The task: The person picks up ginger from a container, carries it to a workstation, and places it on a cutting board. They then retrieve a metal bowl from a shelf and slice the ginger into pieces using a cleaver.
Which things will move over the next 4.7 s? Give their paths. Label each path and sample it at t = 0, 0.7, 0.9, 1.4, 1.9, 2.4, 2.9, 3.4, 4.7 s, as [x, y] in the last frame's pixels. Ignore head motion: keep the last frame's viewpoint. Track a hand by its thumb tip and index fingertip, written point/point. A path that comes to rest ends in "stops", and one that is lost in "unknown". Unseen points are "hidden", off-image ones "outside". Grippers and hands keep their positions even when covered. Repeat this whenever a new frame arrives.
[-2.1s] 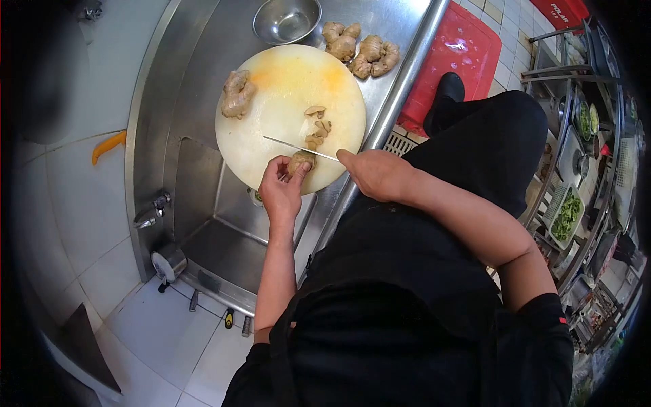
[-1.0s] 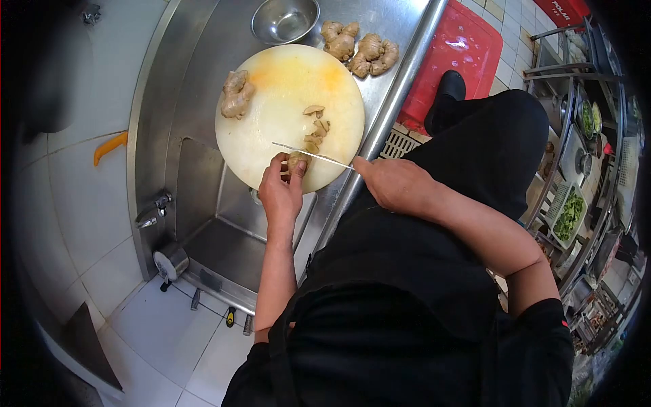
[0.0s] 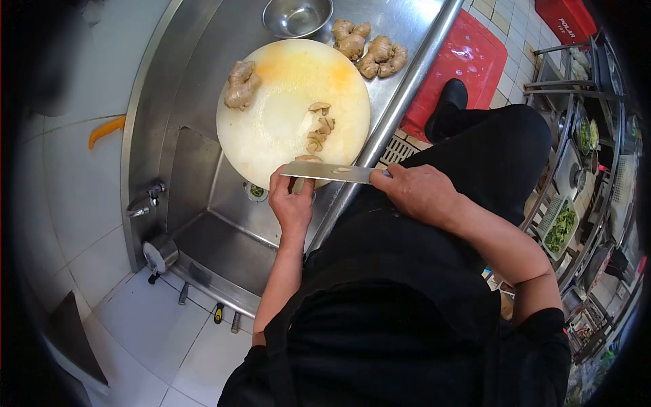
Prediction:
steel cleaver: [328, 172] [321, 167] [315, 164] [312, 151] [318, 170] [307, 153] [324, 168] [321, 164] [320, 171]
small ginger chunk: [306, 166] [305, 167] [306, 169] [307, 168] [307, 171] [307, 170] [301, 169] [298, 170] [303, 179]
right hand: [394, 191]/[383, 178] [385, 184]/[375, 172] [378, 181]/[369, 173] [363, 170]/[357, 163] [386, 183]/[376, 173] [365, 174]/[360, 166] [391, 189]/[383, 179] [386, 183]/[374, 173] [384, 188]/[375, 179]

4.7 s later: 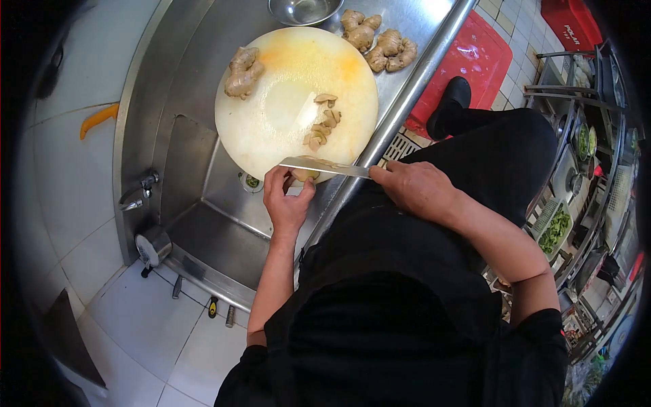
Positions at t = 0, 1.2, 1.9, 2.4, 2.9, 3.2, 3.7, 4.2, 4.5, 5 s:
steel cleaver: [325, 166] [305, 160] [326, 142] [333, 159] [333, 158] [325, 153] [326, 141] [336, 158] [334, 156] [333, 146]
small ginger chunk: [305, 173] [304, 173] [306, 157] [311, 157] stops
left hand: [308, 179]/[293, 165] [306, 186]/[295, 169] [305, 158]/[294, 160] [316, 160]/[301, 152] [317, 155]/[303, 150] [318, 158]/[302, 150] [320, 162]/[303, 154] stops
right hand: [391, 186]/[382, 176] [366, 172]/[357, 165] [379, 167]/[381, 162] [396, 187]/[391, 176] [396, 186]/[389, 174] [389, 180]/[379, 169] [381, 171]/[378, 163] [402, 185]/[393, 172] [399, 182]/[389, 169] [381, 171]/[378, 161]

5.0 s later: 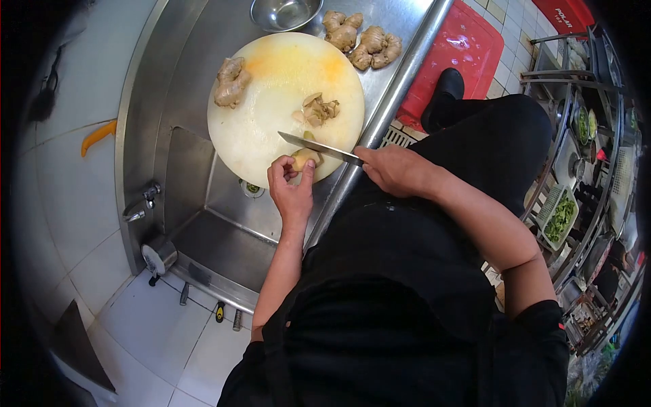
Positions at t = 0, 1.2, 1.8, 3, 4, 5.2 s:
steel cleaver: [320, 148] [317, 163] [307, 147] [317, 163] [318, 168] [314, 158]
small ginger chunk: [305, 159] hidden [308, 161] [304, 168] [307, 175] [306, 170]
left hand: [311, 162]/[295, 160] [308, 168]/[295, 157] [310, 169]/[298, 156] [310, 176]/[292, 164] [318, 172]/[296, 161] [318, 179]/[297, 169]
right hand: [370, 169]/[367, 159] [385, 178]/[372, 166] [358, 166]/[355, 156] [380, 180]/[369, 170] [385, 179]/[377, 169] [368, 173]/[365, 165]

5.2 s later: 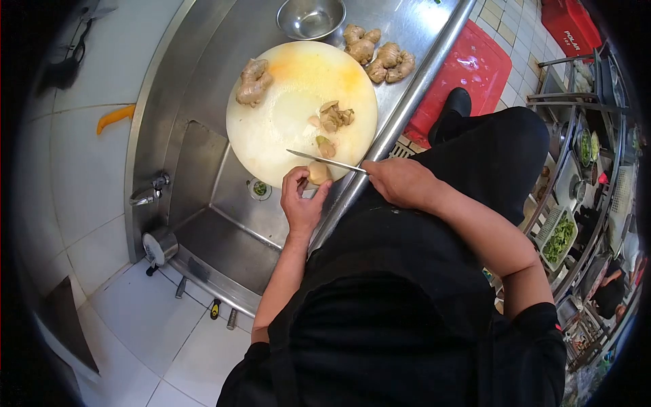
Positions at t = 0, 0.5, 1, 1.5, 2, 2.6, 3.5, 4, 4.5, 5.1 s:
steel cleaver: [328, 161] [349, 145] [362, 146] [384, 146] [390, 150] [385, 95] [311, 259] [294, 244] [378, 60] [384, 106]
small ginger chunk: [317, 173] [288, 80] [298, 73] stops
pile of ginger peelings: [335, 118] [334, 117] [342, 114] [337, 115] [333, 117] [334, 119] [295, 254] [335, 305] hidden hidden
left hand: [329, 183]/[309, 171] [294, 89]/[282, 70] [377, 138]/[364, 106] [371, 133]/[349, 111] [336, 135]/[307, 115] [340, 136]/[297, 115] [284, 261]/[275, 262] [299, 316]/[296, 325] [235, 195]/[228, 192] [269, 104]/[247, 93]
right hand: [378, 178]/[375, 172] [400, 173]/[396, 154] [407, 166]/[406, 153] [434, 163]/[429, 148] [448, 159]/[441, 142] [405, 117]/[409, 122] [327, 256]/[327, 246] [320, 238]/[323, 227] [412, 86]/[412, 90] [425, 127]/[426, 125]

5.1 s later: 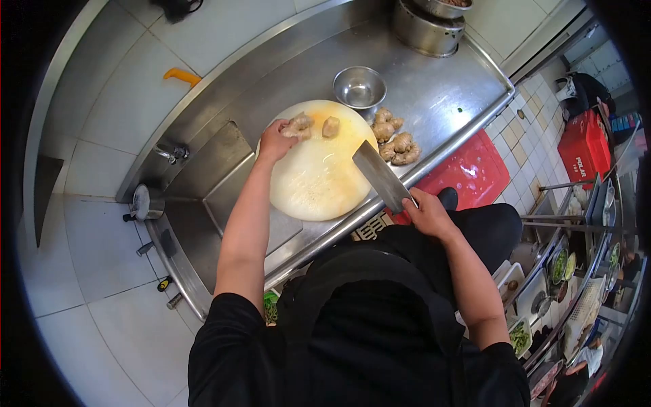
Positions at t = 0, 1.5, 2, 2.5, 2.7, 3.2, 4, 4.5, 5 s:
steel cleaver: [381, 177] [318, 166] [307, 161] [309, 163] [307, 164] [301, 163] [336, 186] [352, 198] [346, 203]
knobby ginger root: [297, 127] [324, 195] [320, 195] [322, 195] [321, 195] [319, 195] [322, 198] [317, 203] [311, 203]
oblong ginger lobe: hidden hidden hidden hidden hidden [340, 175] [322, 151] stops
left hand: [299, 140]/[287, 123] [327, 201]/[316, 182] [328, 202]/[316, 183] [330, 201]/[316, 182] [329, 201]/[317, 183] [327, 203]/[316, 184] [323, 202]/[312, 187] [319, 211]/[310, 194] [314, 209]/[303, 195]
right hand: [406, 202]/[408, 202] [346, 199]/[350, 192] [338, 194]/[343, 187] [338, 196]/[342, 188] [336, 195]/[340, 187] [331, 190]/[333, 180] [366, 211]/[368, 204] [386, 227]/[388, 221] [381, 231]/[384, 226]

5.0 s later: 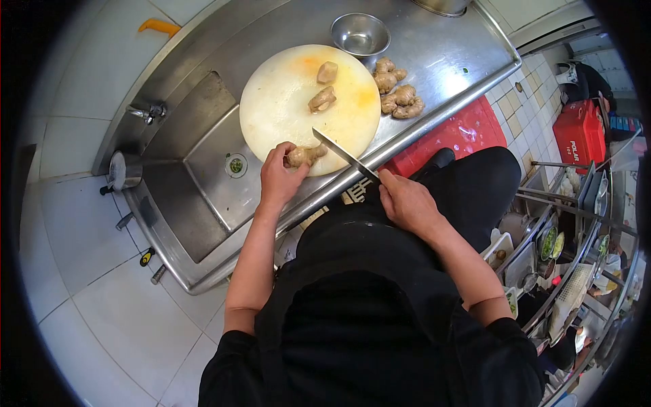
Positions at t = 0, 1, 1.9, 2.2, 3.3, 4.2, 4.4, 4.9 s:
steel cleaver: [346, 156] [341, 156] [349, 159] [347, 155] [328, 160] [332, 146] [332, 159] [329, 158]
right hand: [385, 189]/[388, 183] [380, 191]/[383, 184] [381, 192]/[386, 187] [381, 191]/[385, 187] [378, 193]/[370, 179] [375, 183]/[374, 173] [378, 196]/[376, 185] [374, 193]/[370, 182]

